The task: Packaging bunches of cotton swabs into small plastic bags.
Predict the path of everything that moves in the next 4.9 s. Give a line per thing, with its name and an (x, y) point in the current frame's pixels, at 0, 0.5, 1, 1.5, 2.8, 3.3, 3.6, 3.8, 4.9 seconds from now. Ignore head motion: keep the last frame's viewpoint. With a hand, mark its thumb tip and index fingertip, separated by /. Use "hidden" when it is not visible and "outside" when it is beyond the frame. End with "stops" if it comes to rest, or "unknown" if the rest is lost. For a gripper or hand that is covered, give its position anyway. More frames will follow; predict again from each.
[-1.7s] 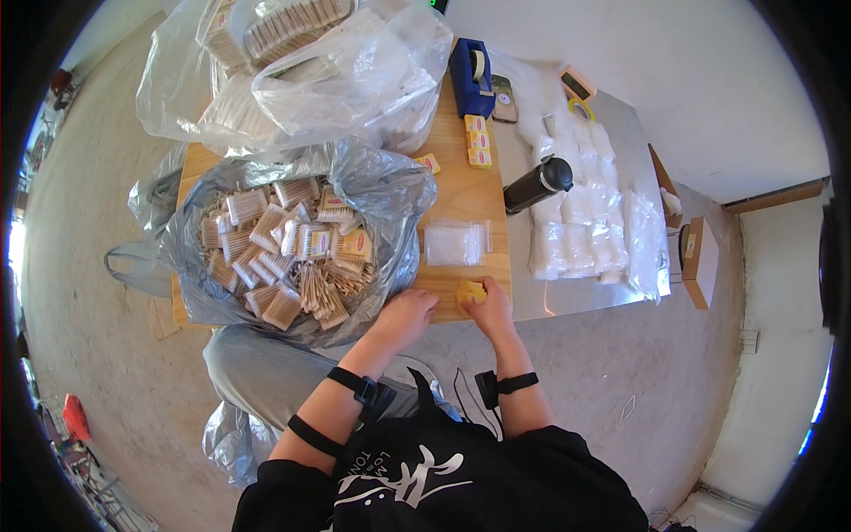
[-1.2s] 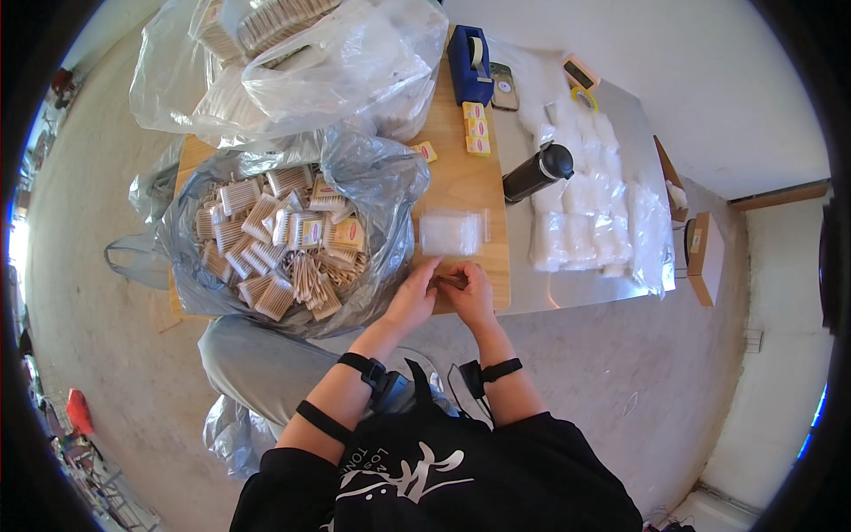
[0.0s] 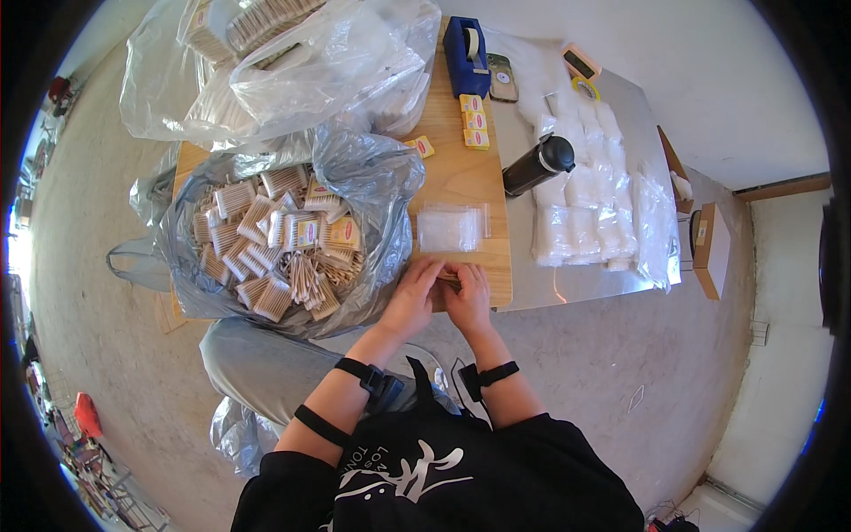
stack of yellow labels: (448, 275) (450, 277) (450, 279) (447, 258) (481, 156) (473, 158) stops
small clear zip bag: (340, 233) (340, 233) (340, 233) (340, 233) (340, 233) (308, 229) (329, 208) (321, 215) (295, 265)
bunch of cotton swabs: (340, 234) (340, 234) (340, 234) (340, 234) (340, 234) (307, 230) (328, 209) (319, 217) (295, 265)
left hand: (427, 294)/(442, 262) (435, 301)/(438, 259) (437, 296)/(441, 259) (435, 265)/(434, 260) (240, 249)/(231, 231) (234, 258)/(232, 243) (229, 277)/(229, 263) (248, 272)/(255, 262) (309, 280)/(307, 287)
right hand: (451, 285)/(451, 268) (454, 285)/(456, 269) (455, 285)/(452, 275) (457, 264)/(461, 250) (488, 152)/(498, 149) (316, 246)/(306, 205) (320, 220)/(328, 181) (326, 217)/(335, 187) (312, 284)/(302, 267)

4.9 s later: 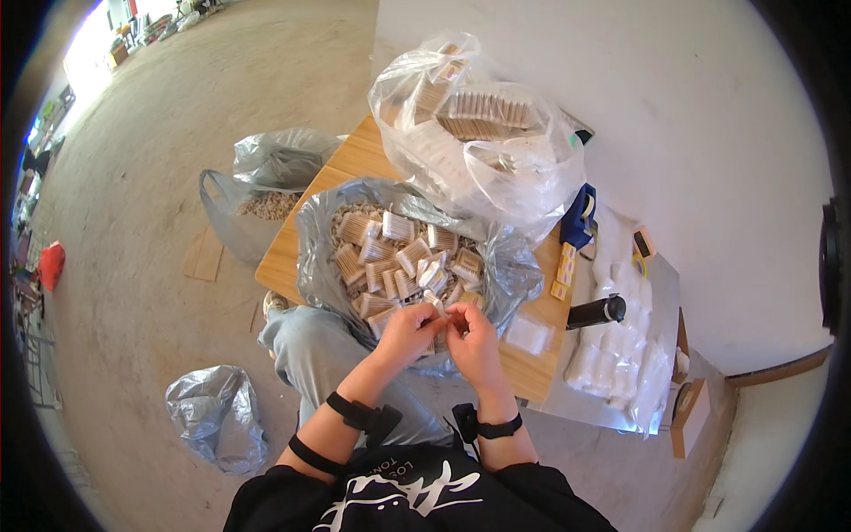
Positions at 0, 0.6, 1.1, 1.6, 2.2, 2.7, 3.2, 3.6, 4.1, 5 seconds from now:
small clear zip bag: (435, 305) (430, 302) (448, 302) (454, 304) (452, 314) (442, 299) (439, 312) (420, 309) (414, 295) (398, 281)
bunch of cotton swabs: (435, 305) (428, 303) (448, 302) (454, 307) (452, 320) (442, 302) (443, 313) (439, 316) (439, 315) (441, 309)
yellow paper label: hidden hidden (442, 303) hidden hidden hidden (441, 310) (425, 310) (442, 313) (473, 319)
left hand: (444, 321)/(435, 325) (439, 327)/(432, 325) (431, 303)/(425, 294) (447, 312)/(442, 300) (442, 299)/(439, 300) (435, 296)/(431, 297) (427, 295)/(424, 299) (404, 289)/(398, 292) (399, 276)/(393, 279) (380, 266)/(375, 269)
right hand: (450, 325)/(451, 309) (452, 311)/(457, 303) (465, 311)/(468, 301) (463, 305)/(462, 300) (474, 299)/(474, 301) (472, 298)/(470, 293) (468, 302)/(448, 304) (467, 303)/(456, 311) (458, 305)/(467, 301) (486, 322)/(490, 322)

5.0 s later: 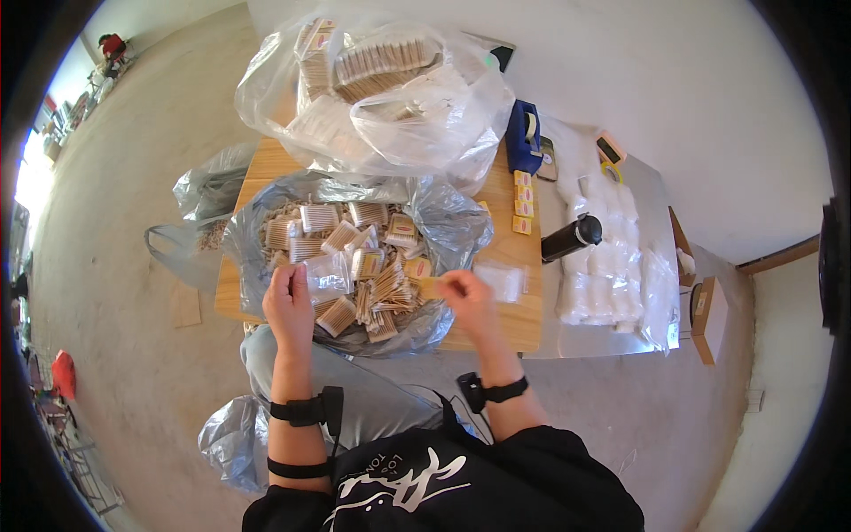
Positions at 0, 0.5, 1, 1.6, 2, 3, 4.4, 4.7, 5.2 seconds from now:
small clear zip bag: (327, 275) (409, 293) (496, 283) hidden hidden hidden hidden hidden hidden
yellow paper label: (425, 286) (504, 323) stops
left hand: (301, 268)/(299, 272) (379, 276)/(381, 284) (410, 286)/(408, 295) (372, 280)/(376, 290) (386, 280)/(387, 289) (459, 305)/(452, 304) (479, 293)/(482, 275) (480, 285)/(476, 277) (481, 291)/(479, 280)
right hand: (440, 286)/(445, 283) (512, 317)/(524, 312) (506, 290)/(515, 280) (467, 287)/(474, 260) (466, 283)/(473, 258) (497, 284)/(512, 277) (499, 298)/(509, 283) (509, 287)/(516, 276) (512, 278)/(530, 255)

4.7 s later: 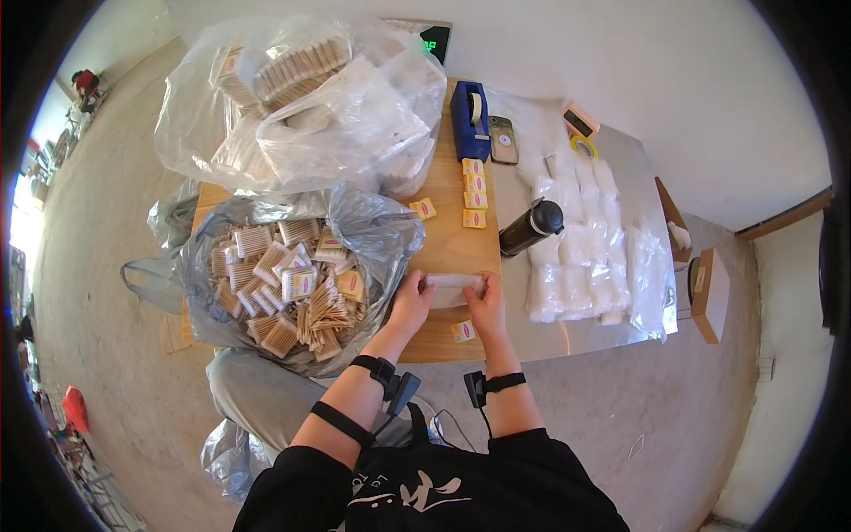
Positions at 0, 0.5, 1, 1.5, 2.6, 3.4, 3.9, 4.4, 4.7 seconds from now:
small clear zip bag: (299, 283) (299, 283) hidden hidden (306, 304) (300, 302) (314, 303) (322, 295) (304, 289)
bunch of cotton swabs: (299, 283) (299, 283) hidden hidden (306, 304) (300, 302) (314, 303) (322, 295) (304, 289)
yellow paper label: (304, 283) (304, 283) hidden hidden hidden hidden hidden (318, 299) hidden
left hand: (434, 289)/(429, 282) (427, 300)/(425, 287) (295, 282)/(281, 275) (289, 277)/(275, 271) (300, 312)/(309, 322) (301, 318)/(297, 322) (320, 330)/(316, 327) (299, 301)/(299, 299) (297, 300)/(285, 290)
right hand: (467, 289)/(474, 276) (471, 278)/(488, 251) (437, 281)/(443, 255) (451, 264)/(460, 243) (304, 318)/(300, 314) (313, 309)/(307, 299) (332, 305)/(326, 300) (342, 302)/(343, 289) (327, 286)/(328, 270)

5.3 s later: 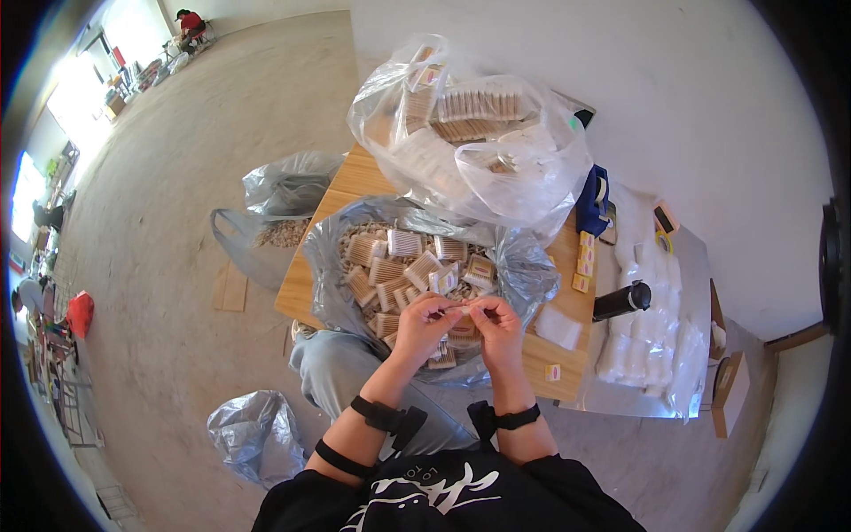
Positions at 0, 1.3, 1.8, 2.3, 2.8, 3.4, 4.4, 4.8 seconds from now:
left hand: (458, 314)/(456, 305) (452, 308)/(450, 306) (451, 307)/(450, 309) (451, 307)/(447, 306) (449, 311)/(444, 312) (455, 314)/(448, 313) (439, 299)/(441, 304) (439, 299)/(434, 312)
right hand: (474, 309)/(474, 303) (466, 309)/(466, 308) (470, 311)/(473, 306) (470, 308)/(471, 306) (469, 310)/(472, 308) (467, 309)/(468, 309) (489, 300)/(474, 297) (487, 302)/(473, 307)

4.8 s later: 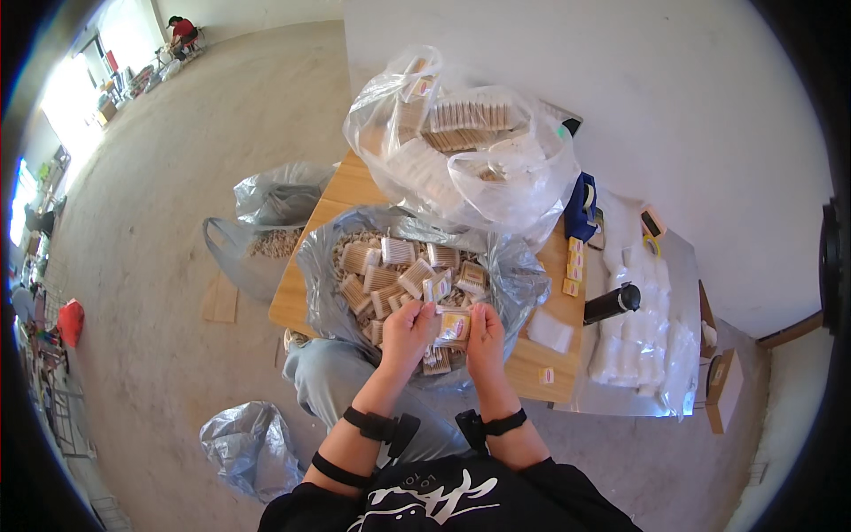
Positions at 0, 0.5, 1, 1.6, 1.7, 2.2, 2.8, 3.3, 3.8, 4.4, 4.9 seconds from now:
small clear zip bag: (451, 326) (433, 322) (425, 305) (392, 302) (393, 302) (396, 310) (428, 314) (435, 317) (430, 319) (438, 320) (523, 346)
yellow paper label: (452, 326) (433, 320) hidden hidden hidden hidden (569, 370) (547, 374) (545, 373) (546, 373) hidden
left hand: (432, 306)/(427, 320) (409, 299)/(402, 309) (407, 286)/(400, 296) (366, 286)/(365, 302) (365, 285)/(365, 301) (366, 294)/(371, 306) (400, 293)/(408, 304) (407, 295)/(414, 305) (404, 298)/(412, 310) (412, 299)/(418, 310) (461, 326)/(455, 334)
right hand: (479, 308)/(465, 314) (485, 305)/(472, 312) (476, 302)/(478, 300) (452, 319)/(453, 313) (462, 320)/(464, 312) (464, 310)/(464, 306) (571, 371)/(573, 370) (551, 380)/(553, 380) (547, 379)/(547, 378) (551, 372)/(544, 375) (533, 350)/(538, 341)

